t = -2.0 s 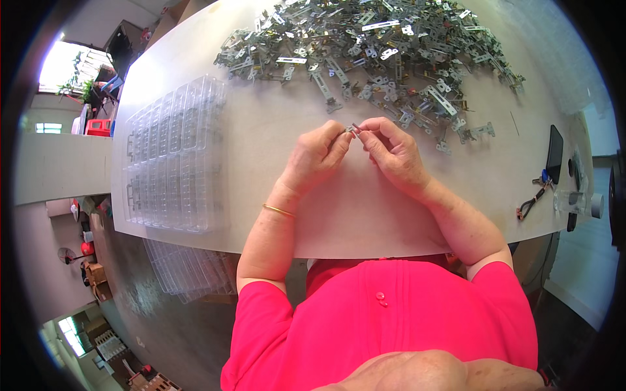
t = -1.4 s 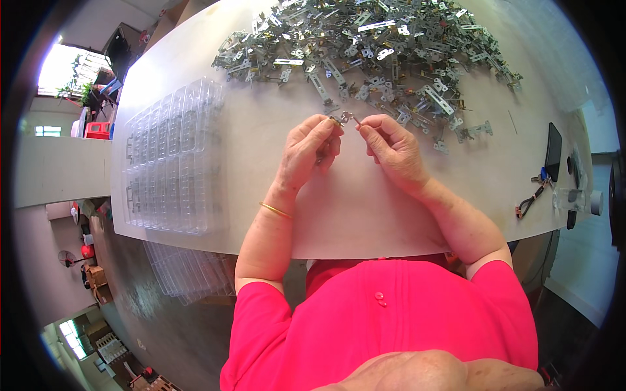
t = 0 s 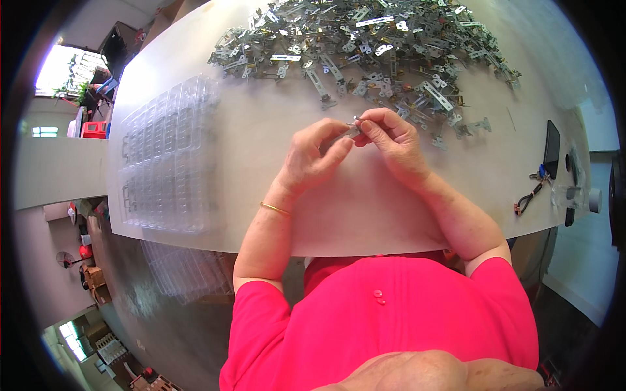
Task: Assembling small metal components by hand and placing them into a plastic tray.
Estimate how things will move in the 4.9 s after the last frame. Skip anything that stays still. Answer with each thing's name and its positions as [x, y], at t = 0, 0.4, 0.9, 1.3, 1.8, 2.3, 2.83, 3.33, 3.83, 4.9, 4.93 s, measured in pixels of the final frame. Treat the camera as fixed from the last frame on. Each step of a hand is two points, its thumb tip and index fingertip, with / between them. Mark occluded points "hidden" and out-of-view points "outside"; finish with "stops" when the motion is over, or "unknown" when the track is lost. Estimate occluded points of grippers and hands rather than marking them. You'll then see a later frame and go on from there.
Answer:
slotted metal bracket: [348, 131] [350, 119] [344, 123] [336, 119] [364, 116] [360, 123] [310, 86] [117, 137] [132, 137] hidden hidden
thin metal pin tool: [357, 119] [368, 108] [351, 126] [353, 123] [380, 108] [381, 102] [316, 194] [266, 266] [267, 264] [261, 262] [262, 261]
left hand: [345, 138]/[345, 134] [338, 134]/[345, 130] [343, 133]/[338, 118] [340, 127]/[334, 114] [349, 132]/[352, 128] [356, 137]/[354, 125] [307, 107]/[299, 104] [120, 147]/[122, 148] [132, 142]/[131, 147] [154, 101]/[148, 103] [166, 98]/[158, 100]
right hand: [364, 125]/[357, 121] [374, 117]/[373, 110] [360, 134]/[357, 129] [361, 133]/[359, 129] [387, 118]/[378, 112] [388, 111]/[379, 104] [361, 142]/[354, 137] [278, 254]/[273, 254] [279, 259]/[273, 257] [271, 257]/[272, 255] [271, 258]/[273, 255]

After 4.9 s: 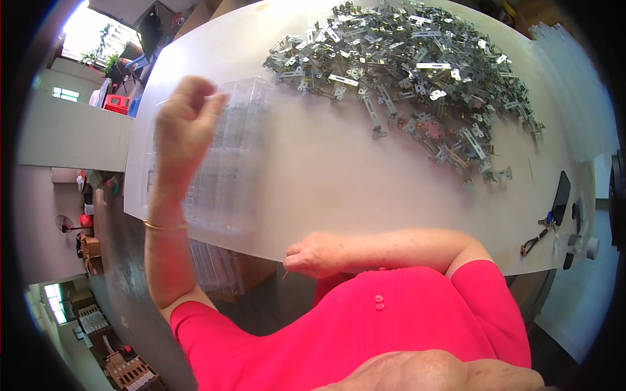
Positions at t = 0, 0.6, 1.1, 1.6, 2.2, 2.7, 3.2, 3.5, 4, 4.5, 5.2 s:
thin metal pin tool: [286, 273] [327, 275] [397, 168] [406, 159] [406, 163] [426, 159] [407, 161] [406, 163] [403, 167] [419, 176] [438, 157]
slotted metal bracket: [373, 114] [360, 106] [366, 143] [384, 164] [394, 166] [389, 169] [389, 164] [389, 161] [402, 179] [399, 177] [402, 156]
left hand: [219, 97]/[209, 97] [369, 104]/[345, 96] [372, 126]/[376, 119] [391, 155]/[396, 152] [397, 172]/[397, 159] [395, 163]/[393, 159] unknown
right hand: [296, 271]/[297, 268] [335, 272]/[335, 270] [402, 183]/[397, 181] [412, 171]/[407, 168] [410, 175]/[409, 165] [424, 170]/[424, 166] [413, 175]/[410, 169] [412, 175]/[409, 170] [413, 175]/[406, 174] [420, 182]/[422, 179] [438, 164]/[432, 160]

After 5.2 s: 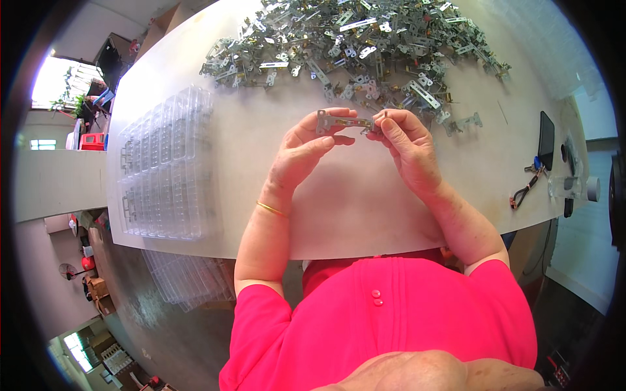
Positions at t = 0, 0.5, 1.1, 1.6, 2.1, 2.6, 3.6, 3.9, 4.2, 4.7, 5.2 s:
thin metal pin tool: [385, 114] [361, 131] [359, 129] [357, 132] [373, 121] [360, 127] [367, 130] [362, 130] [378, 126] [359, 125] [352, 141]
slotted metal bracket: [346, 122] [335, 133] [338, 138] [352, 135] [360, 142] [362, 146] [366, 154] [353, 140] [365, 140] [339, 123] [346, 137]
left hand: [325, 126]/[343, 113] [328, 122]/[339, 130] [334, 127]/[342, 137] [344, 135]/[346, 140] [353, 143]/[350, 146] unknown
right hand: [387, 122]/[380, 120] [367, 140]/[363, 136] [367, 139]/[364, 136] [367, 141]/[364, 129] [373, 134]/[374, 127] [367, 138]/[363, 134] [372, 138]/[369, 133] [367, 139]/[363, 135] [378, 135]/[374, 130] [368, 137]/[364, 131] [365, 146]/[364, 141]

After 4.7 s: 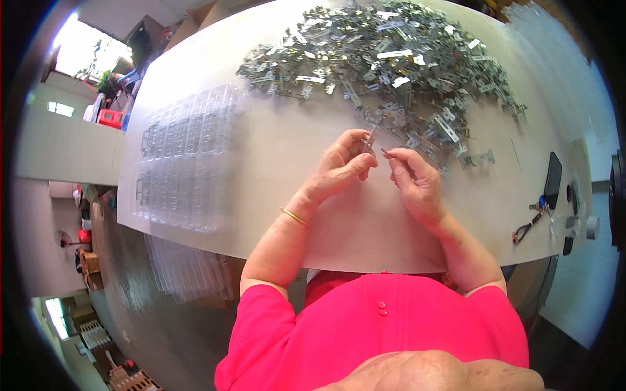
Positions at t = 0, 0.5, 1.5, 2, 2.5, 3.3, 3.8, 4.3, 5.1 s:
thin metal pin tool: [384, 152] [376, 165] [407, 150] [414, 139] [402, 147] [384, 159] [383, 160] [381, 163] [369, 168]
slotted metal bracket: [367, 147] [371, 161] [395, 172] [399, 156] [329, 94] [146, 183] [148, 178] hidden hidden
left hand: [370, 158]/[373, 138] [378, 175]/[380, 142] [386, 188]/[390, 171] [387, 168]/[382, 159] [317, 121]/[316, 117] [149, 188]/[149, 191] [152, 185]/[150, 188] [153, 184]/[149, 186] [301, 100]/[294, 97]
right hand: [392, 163]/[389, 157] [387, 172]/[387, 167] [410, 156]/[405, 148] [418, 150]/[413, 141] [398, 161]/[393, 156] [390, 164]/[385, 160] [389, 165]/[385, 161] [386, 167]/[382, 163] [378, 173]/[376, 167]

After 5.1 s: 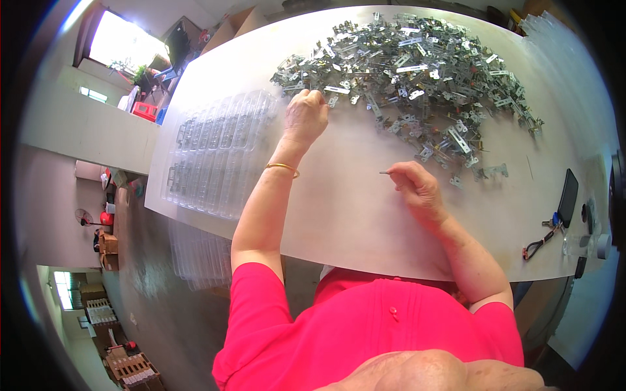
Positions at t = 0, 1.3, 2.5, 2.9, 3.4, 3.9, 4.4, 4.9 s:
thin metal pin tool: [384, 173] [382, 178] [378, 184] [379, 184] [378, 184] [377, 184] [381, 179] [395, 158]
slotted metal bracket: hidden hidden hidden hidden hidden [319, 107] [328, 115] [374, 162]
left hand: [327, 108]/[320, 104] [341, 110]/[339, 106] [313, 98]/[296, 101] [302, 96]/[298, 95] [312, 111]/[310, 97] [313, 111]/[316, 107] [332, 109]/[331, 107] [380, 153]/[382, 153]

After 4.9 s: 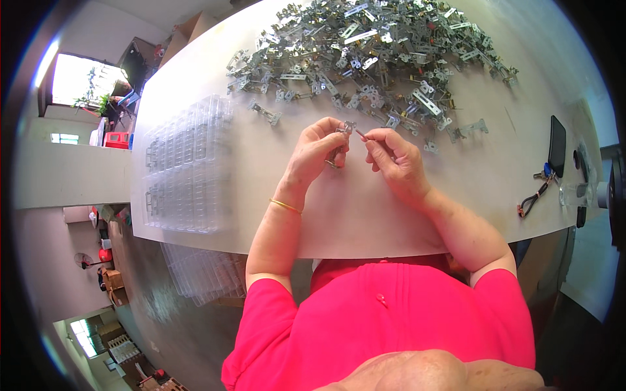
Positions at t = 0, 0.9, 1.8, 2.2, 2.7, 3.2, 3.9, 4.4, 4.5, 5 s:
thin metal pin tool: [361, 135] [355, 139] [339, 120] [337, 124] [334, 128] [344, 123] [342, 121] [351, 114] [344, 120] [337, 121]
slotted metal bracket: [339, 144] [350, 139] [317, 136] [318, 134] [335, 135] [345, 152] [325, 141] [325, 119] [319, 121] [325, 124]
left hand: [345, 132]/[346, 132] [346, 145]/[347, 131] [321, 127]/[318, 120] [321, 128]/[318, 120] [331, 138]/[325, 129] [342, 154]/[335, 141] [319, 124]/[326, 129] [321, 124]/[329, 108] [313, 119]/[327, 113] [319, 120]/[330, 134]
right hand: [369, 146]/[366, 140] [364, 149]/[360, 139] [345, 126]/[345, 126] [344, 132]/[343, 133] [346, 129]/[341, 129] [345, 130]/[342, 134] [346, 131]/[344, 127] [353, 118]/[348, 121] [347, 124]/[344, 126] [344, 128]/[343, 126]

